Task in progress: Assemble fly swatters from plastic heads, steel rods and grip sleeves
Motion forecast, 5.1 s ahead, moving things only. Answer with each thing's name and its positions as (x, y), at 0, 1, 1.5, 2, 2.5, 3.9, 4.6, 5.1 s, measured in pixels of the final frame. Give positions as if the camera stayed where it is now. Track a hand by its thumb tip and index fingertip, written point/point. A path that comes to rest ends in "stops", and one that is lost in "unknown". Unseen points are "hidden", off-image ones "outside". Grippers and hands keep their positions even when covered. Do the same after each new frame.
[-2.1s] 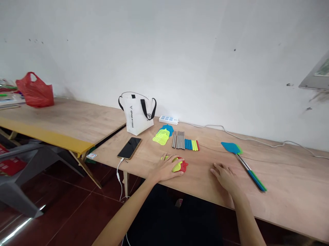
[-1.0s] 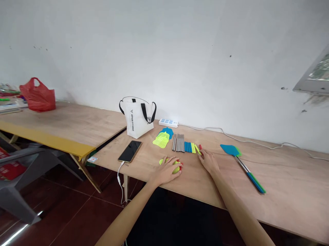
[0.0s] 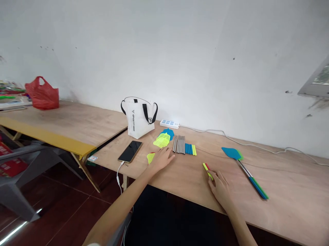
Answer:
yellow grip sleeve: (208, 171) (209, 172) (209, 170) (209, 168) (200, 156) (202, 160) (208, 169) (207, 171)
red grip sleeve: (209, 168) (209, 169) (210, 168) (210, 165) (201, 154) (203, 160) (209, 168) (207, 166)
steel rod: hidden (175, 162) (194, 177) (189, 172) stops
steel rod: hidden (178, 162) (195, 175) (189, 170) (189, 170) (189, 170) (189, 168) (189, 167)
left hand: (173, 155)/(172, 152) (188, 182)/(188, 181) (190, 177)/(187, 174) (181, 172)/(182, 171) (180, 173)/(182, 172) (180, 173)/(182, 171) (179, 171)/(182, 170) (183, 171)/(181, 171)
right hand: (210, 178)/(205, 172) (210, 178)/(205, 171) (211, 178)/(206, 171) (209, 173)/(206, 167) (202, 161)/(198, 156) (204, 165)/(200, 159) (211, 174)/(209, 169) (209, 172)/(207, 171)

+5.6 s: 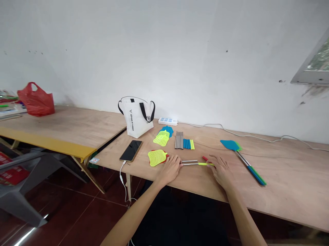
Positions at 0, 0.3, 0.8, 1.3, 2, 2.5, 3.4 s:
yellow grip sleeve: (206, 164) (205, 167) (205, 166) (198, 167) (197, 167) (194, 164) hidden
red grip sleeve: (206, 159) (206, 159) (206, 159) (206, 159) (208, 161) (205, 161) (196, 165)
right hand: (209, 164)/(205, 162) (209, 166)/(206, 166) (208, 165)/(206, 166) (201, 166)/(199, 167) (214, 163)/(214, 164) (211, 163)/(210, 163) (201, 165)/(199, 166)

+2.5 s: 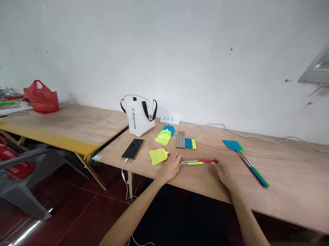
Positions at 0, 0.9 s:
red grip sleeve: (207, 161) (197, 164)
right hand: (213, 162)/(211, 162) (202, 165)/(200, 166)

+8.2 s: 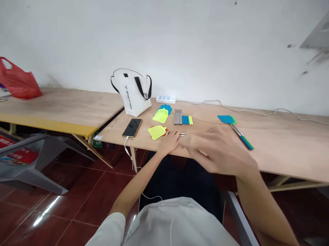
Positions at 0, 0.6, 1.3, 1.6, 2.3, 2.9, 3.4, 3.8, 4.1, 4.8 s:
yellow swatter head: (157, 132) (157, 132) (157, 132) (157, 132) (154, 128) (157, 133) (162, 121) (165, 124) (169, 125) (169, 126)
yellow grip sleeve: (195, 135) (195, 137) (193, 136) (193, 135) (194, 136) (195, 141) (200, 148) (209, 147) (217, 143) (215, 146)
red grip sleeve: (196, 133) (196, 132) (197, 127) (198, 124) stops
steel rod: (183, 135) (182, 137) (180, 135) (180, 135) (179, 135) (178, 140) (175, 146) (188, 136) (193, 132) (191, 132)
steel rod: (184, 133) (186, 131) (185, 125) (187, 121) stops
right hand: (188, 146)/(179, 148) (197, 139)/(194, 137) (200, 138)/(196, 137) (201, 138)/(197, 137) (201, 138)/(197, 137) (193, 141)/(192, 138) (178, 147)/(175, 145) (190, 138)/(186, 136) (196, 134)/(189, 129) (194, 136)/(187, 128)

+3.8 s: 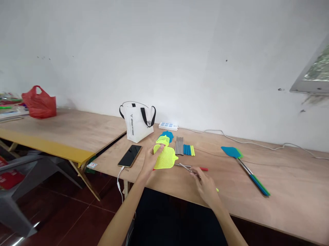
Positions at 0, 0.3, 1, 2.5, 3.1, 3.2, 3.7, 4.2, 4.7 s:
yellow swatter head: (165, 158) (169, 160) (170, 160) (173, 165) (173, 165) (170, 163) (158, 176) stops
red swatter head: (154, 169) (154, 169) (154, 169) (154, 169) (154, 169) (154, 169) (160, 160) stops
yellow grip sleeve: (216, 189) (232, 187) (230, 191) (236, 190) (239, 186) (217, 179) (200, 178) stops
steel rod: (191, 171) hidden hidden (203, 177) (212, 175) (204, 173) (187, 175) stops
left hand: (165, 147)/(165, 147) (169, 147)/(168, 150) (169, 147)/(169, 150) (176, 155)/(170, 158) (176, 153)/(172, 158) (172, 152)/(170, 155) (158, 165)/(156, 163) (155, 161)/(149, 156) (158, 163)/(153, 155)
right hand: (193, 174)/(189, 172) (199, 172)/(191, 164) (198, 174)/(189, 163) (198, 178)/(189, 171) (195, 175)/(190, 169) (197, 175)/(193, 169) (198, 173)/(194, 169) (200, 172)/(198, 170) (196, 173)/(194, 171)

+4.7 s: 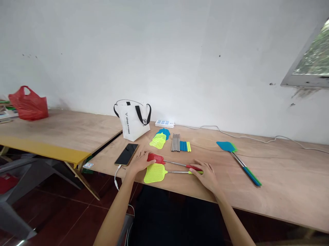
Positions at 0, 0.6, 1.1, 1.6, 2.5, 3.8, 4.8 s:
red swatter head: (155, 159) (156, 160) (144, 143) (156, 147) (155, 149) (172, 160) (163, 155)
red grip sleeve: (194, 167) (193, 169) (195, 168) (203, 161) (201, 163) (232, 181) (203, 163)
steel rod: (177, 163) (178, 166) (182, 163) (189, 151) (186, 156) (196, 170) (185, 160)
left hand: (155, 160)/(150, 153) (159, 161)/(150, 155) (144, 139)/(142, 139) (154, 140)/(155, 142) (155, 141)/(155, 143) (174, 152)/(171, 156) (165, 154)/(159, 147)
right hand: (192, 168)/(190, 166) (190, 170)/(189, 168) (193, 166)/(193, 169) (202, 163)/(200, 161) (201, 165)/(198, 162) (198, 171)/(186, 166) (203, 165)/(199, 163)

